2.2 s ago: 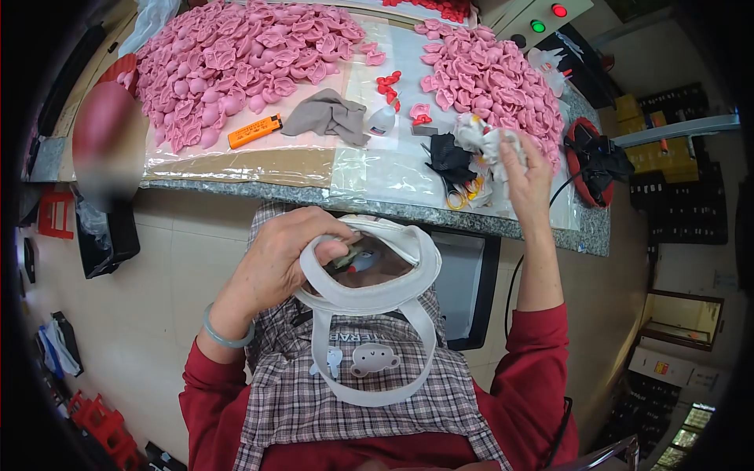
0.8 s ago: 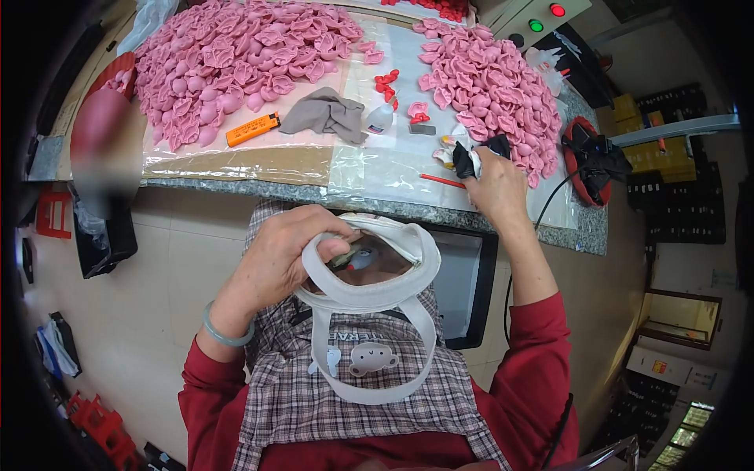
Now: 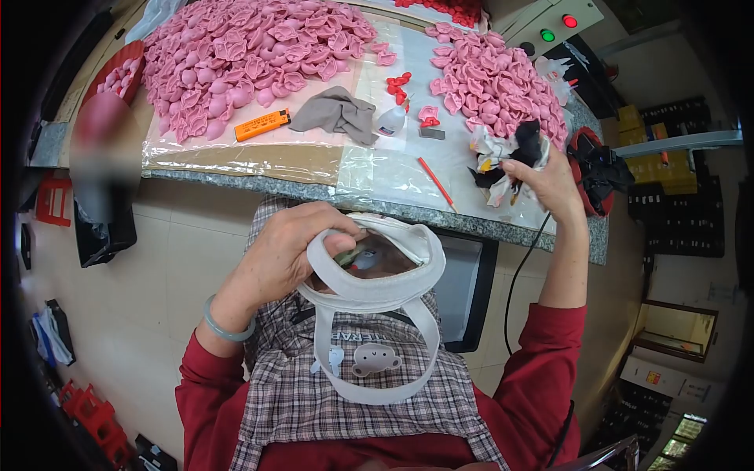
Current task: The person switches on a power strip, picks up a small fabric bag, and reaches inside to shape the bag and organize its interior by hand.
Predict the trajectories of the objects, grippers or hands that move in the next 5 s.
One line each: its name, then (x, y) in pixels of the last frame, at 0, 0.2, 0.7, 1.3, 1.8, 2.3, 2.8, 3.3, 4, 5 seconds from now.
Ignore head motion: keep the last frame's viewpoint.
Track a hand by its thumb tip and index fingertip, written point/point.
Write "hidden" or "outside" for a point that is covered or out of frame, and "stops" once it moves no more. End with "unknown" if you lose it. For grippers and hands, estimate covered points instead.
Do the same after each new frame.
white patterned cloth with black trim: (514, 151) (521, 155) (516, 151) (531, 139) (544, 150) (544, 200) (513, 193) (526, 197) (364, 278) hidden
yellow-handled scissors: (502, 181) (502, 181) (502, 181) (502, 181) (502, 181) (502, 181) (498, 180) (512, 187) (327, 295) hidden
small white patterned cloth scrap: (484, 144) (491, 144) (489, 149) (493, 130) (471, 127) stops
right hand: (503, 166)/(512, 150) (519, 168)/(523, 155) (518, 153)/(520, 117) (524, 148)/(531, 122) (542, 153)/(541, 117) (541, 207)/(541, 187) (516, 197)/(513, 166) (526, 205)/(531, 176) (377, 282)/(366, 255) (361, 280)/(349, 261)

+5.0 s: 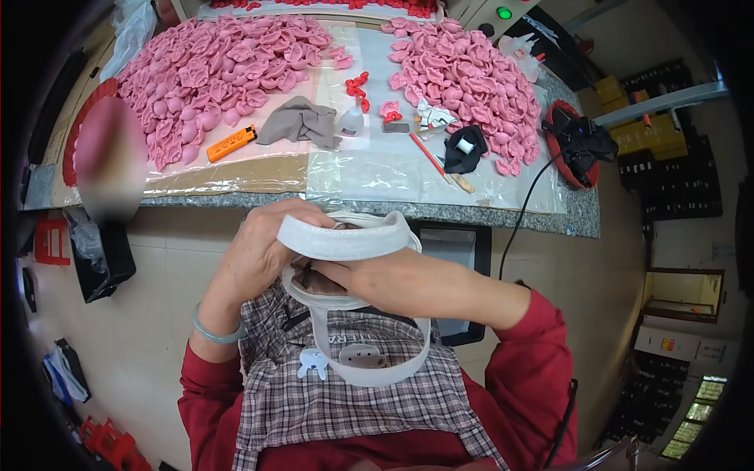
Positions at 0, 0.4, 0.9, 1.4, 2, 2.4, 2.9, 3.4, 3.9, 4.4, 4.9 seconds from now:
small white fabric bag with handles: (348, 253) (346, 261) (334, 264) (343, 264) (346, 261) (345, 265) (345, 270) (353, 267) (348, 265) (344, 253) (354, 243)
small thread spool: (465, 146) (464, 147) (396, 281) hidden hidden hidden hidden hidden hidden hidden hidden
black cloth piece: (464, 151) (464, 151) (464, 151) (464, 151) (464, 151) (464, 151) (464, 151) (464, 151) (465, 142) (330, 300) hidden
left hand: (316, 229)/(323, 223) (312, 225)/(319, 224) (306, 222)/(320, 220) (302, 227)/(296, 211) (370, 280)/(393, 259) (383, 291)/(387, 275) (365, 279)/(361, 273) (345, 283)/(342, 275) (351, 282)/(353, 269) (345, 247)/(352, 234) (349, 243)/(359, 229)
right hand: (335, 279)/(320, 261) (463, 149)/(470, 132) (403, 286)/(369, 261) (418, 251)/(414, 231) (386, 229)/(386, 241) (389, 233)/(388, 249) (389, 261)/(387, 250) (422, 215)/(425, 197) (474, 154)/(477, 147) (360, 301)/(342, 290) (354, 317)/(323, 291)

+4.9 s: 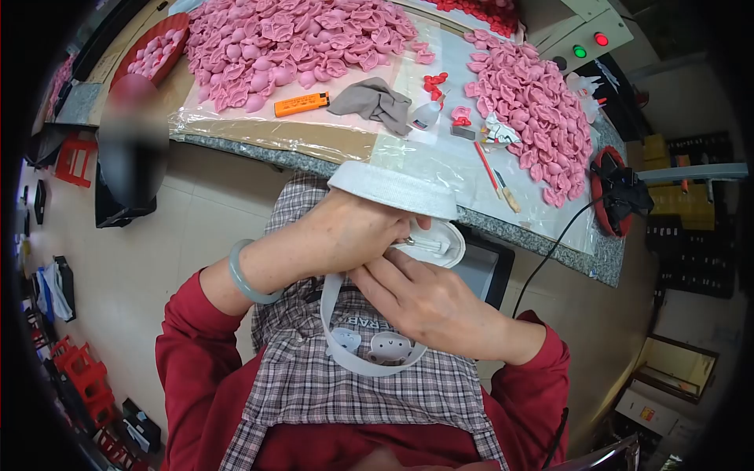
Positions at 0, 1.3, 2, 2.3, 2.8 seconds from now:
small white fabric bag with handles: (412, 230) (397, 249) (398, 254) (411, 247) (408, 241)
left hand: (408, 228)/(419, 217) (384, 258)/(407, 250) (323, 252)/(335, 244) (344, 257)/(362, 248) (341, 250)/(361, 236)
right hand: (392, 301)/(370, 268) (445, 273)/(446, 260) (497, 188)/(503, 180) (488, 178)/(495, 166) (499, 285)/(492, 292)

